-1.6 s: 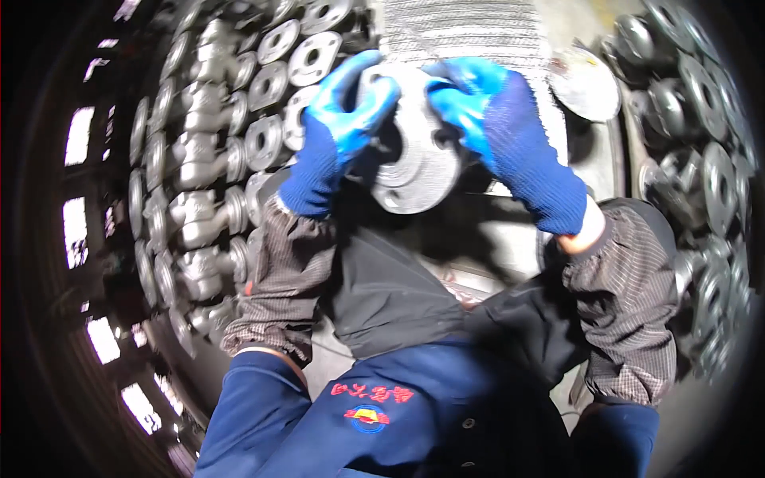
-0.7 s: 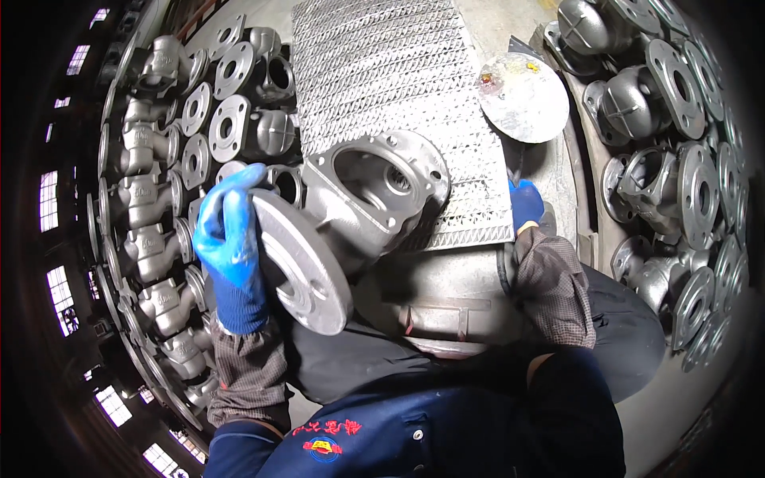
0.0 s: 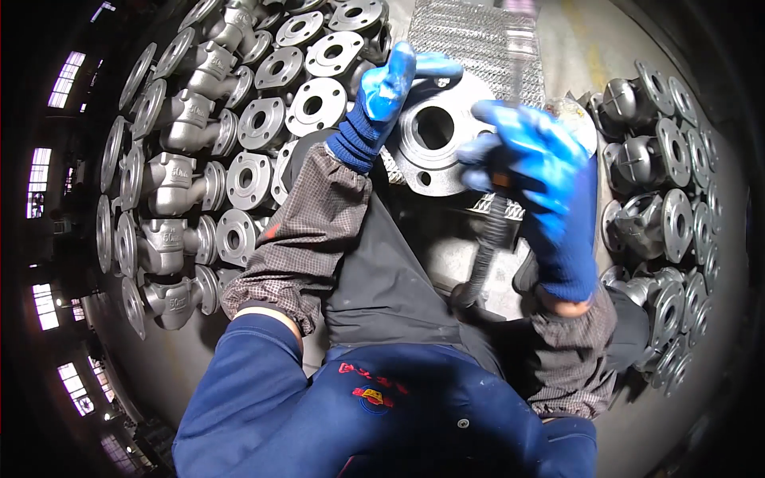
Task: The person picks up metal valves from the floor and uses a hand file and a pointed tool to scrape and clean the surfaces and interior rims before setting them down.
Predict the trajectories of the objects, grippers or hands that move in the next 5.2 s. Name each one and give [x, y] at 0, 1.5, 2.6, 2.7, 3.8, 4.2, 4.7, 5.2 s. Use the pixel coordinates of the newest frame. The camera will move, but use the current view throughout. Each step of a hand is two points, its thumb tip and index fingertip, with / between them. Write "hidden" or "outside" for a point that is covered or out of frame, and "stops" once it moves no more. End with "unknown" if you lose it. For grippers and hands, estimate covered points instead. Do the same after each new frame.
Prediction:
flanged metal valve body: [436, 134] [464, 136] [468, 114] [468, 114] [452, 164] [468, 160] [459, 160] [473, 160]
pencil grinder with black hose: [514, 119] [464, 146] [433, 114] [444, 117] [529, 170] [502, 187] [484, 201] [513, 192]
short thin metal blade: hidden [501, 182] [449, 90] [461, 74] [517, 158] [470, 167] [460, 176] [527, 189]
left hand: [409, 51]/[444, 65] [452, 59]/[461, 51] [457, 65]/[470, 57] [455, 63]/[471, 58] [406, 102]/[409, 92] [415, 101]/[418, 96] [418, 101]/[425, 100] [432, 96]/[439, 93]
right hand: [492, 140]/[472, 104] [472, 204]/[462, 208] [443, 113]/[442, 121] [441, 103]/[424, 116] [565, 223]/[533, 169] [485, 204]/[486, 195] [511, 206]/[524, 232] [483, 193]/[483, 208]

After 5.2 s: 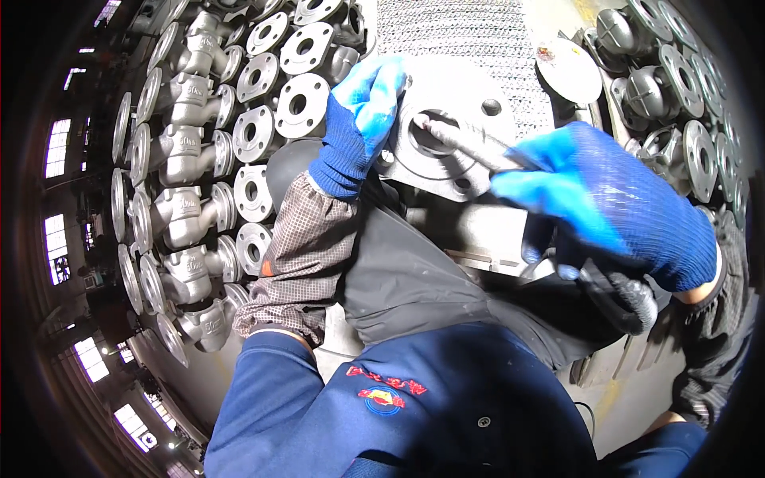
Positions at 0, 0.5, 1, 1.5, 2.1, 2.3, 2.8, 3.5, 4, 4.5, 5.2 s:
flanged metal valve body: [442, 129] [507, 88] [507, 88] [503, 92] [474, 76] [473, 67] [440, 52] [415, 44] [405, 48] [394, 50] [407, 60]
pencil grinder with black hose: [493, 155] [430, 94] [411, 85] [603, 171] [559, 176] hidden hidden hidden hidden hidden hidden
short thin metal blade: [508, 149] [469, 78] [386, 109] [613, 140] [561, 142] [565, 134] [577, 108] [562, 98] [558, 93] [562, 97] hidden
left hand: [394, 71]/[403, 66] [375, 67]/[420, 71] [429, 59]/[453, 66] [442, 68]/[453, 60] [387, 84]/[391, 77] [391, 76]/[402, 67] [376, 57]/[387, 47] [372, 58]/[385, 43] [382, 54]/[394, 38] [385, 50]/[393, 34] [376, 41]/[381, 21]
right hand: [452, 167]/[466, 180] [437, 129]/[402, 136] [433, 130]/[448, 133] [603, 147]/[594, 161] [556, 147]/[561, 148] [585, 137]/[581, 133] [577, 114]/[577, 99] [565, 118]/[563, 103] [553, 125]/[562, 100] [560, 119]/[564, 103] [615, 87]/[610, 67]

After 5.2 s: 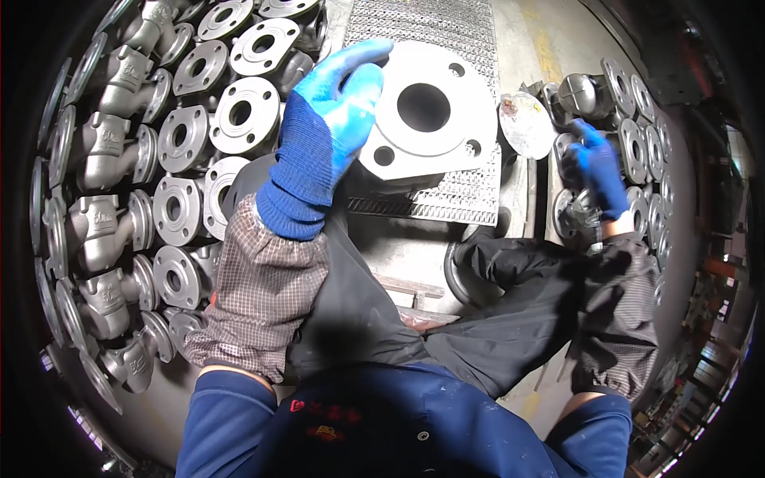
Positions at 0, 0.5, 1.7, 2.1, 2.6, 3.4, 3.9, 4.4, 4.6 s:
flanged metal valve body: [421, 117] [398, 116] [413, 114] [416, 116] [419, 119] [423, 117] [413, 122] stops
long pointed hand file: hidden hidden hidden hidden hidden hidden [576, 264] [504, 289] [501, 284]
left hand: [378, 74]/[387, 49] [343, 57]/[360, 46] [361, 57]/[373, 46] unknown
right hand: [569, 150]/[568, 129] [553, 210]/[545, 190] [534, 202]/[554, 221] [540, 189]/[562, 222] [541, 187]/[562, 218] [527, 263]/[514, 254] [578, 284]/[561, 258] [513, 308]/[484, 282] [521, 303]/[487, 278]

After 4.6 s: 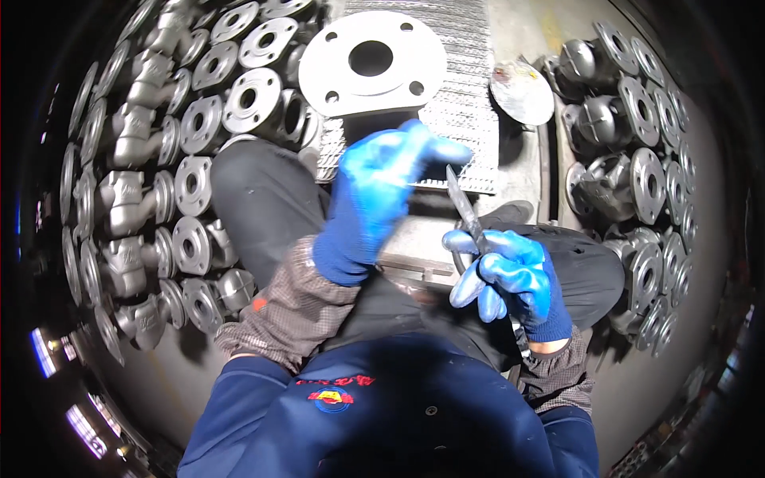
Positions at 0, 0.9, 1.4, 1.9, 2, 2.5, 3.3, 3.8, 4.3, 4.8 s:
flanged metal valve body: [373, 74] [378, 71] [391, 74] [396, 128] [404, 151] [400, 162] [397, 157] stops
long pointed hand file: [478, 233] [535, 146] [543, 145] [517, 136] [517, 148] [510, 149] [503, 215] [499, 210] [497, 207] [490, 208]
left hand: [442, 155]/[453, 157] [351, 19]/[342, 21] [350, 16]/[348, 17] [382, 87]/[373, 91] [415, 138]/[405, 132] [441, 173]/[430, 145] [444, 183]/[442, 156] [439, 180]/[435, 151] [439, 177]/[441, 149] [443, 181]/[449, 147]
right hand: [498, 252]/[466, 230] [537, 153]/[536, 143] [537, 147]/[534, 137] [517, 130]/[508, 111] [518, 135]/[515, 116] [514, 143]/[512, 115] [548, 227]/[499, 194] [539, 222]/[491, 189] [534, 208]/[490, 186] [511, 212]/[480, 189]

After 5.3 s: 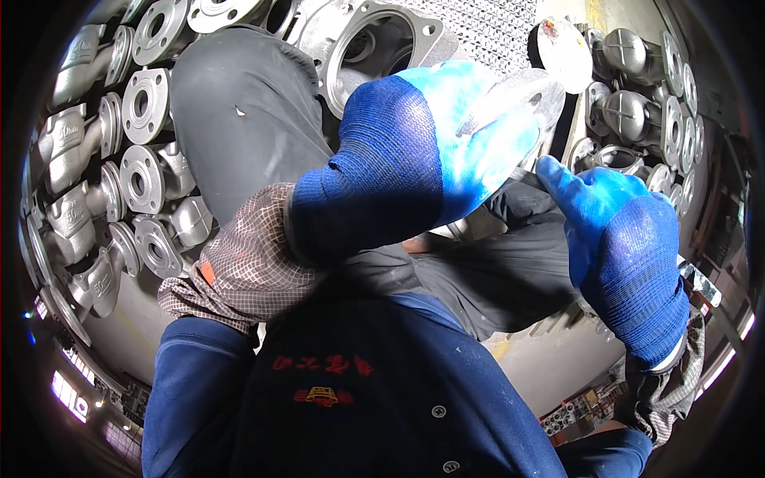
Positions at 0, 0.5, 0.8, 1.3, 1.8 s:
flanged metal valve body: [440, 91] [428, 86] [439, 105] [426, 129] [399, 111]
long pointed hand file: [544, 189] [540, 184] [661, 136] [545, 71] [521, 58]
left hand: [499, 146]/[525, 114] [492, 136]/[508, 92] [482, 125]/[493, 92] [458, 58]/[448, 36] [365, 209]/[338, 219]
right hand: [582, 203]/[545, 159] [589, 203]/[554, 163] [644, 138]/[629, 93] [505, 79]/[488, 45] [477, 67]/[466, 35]

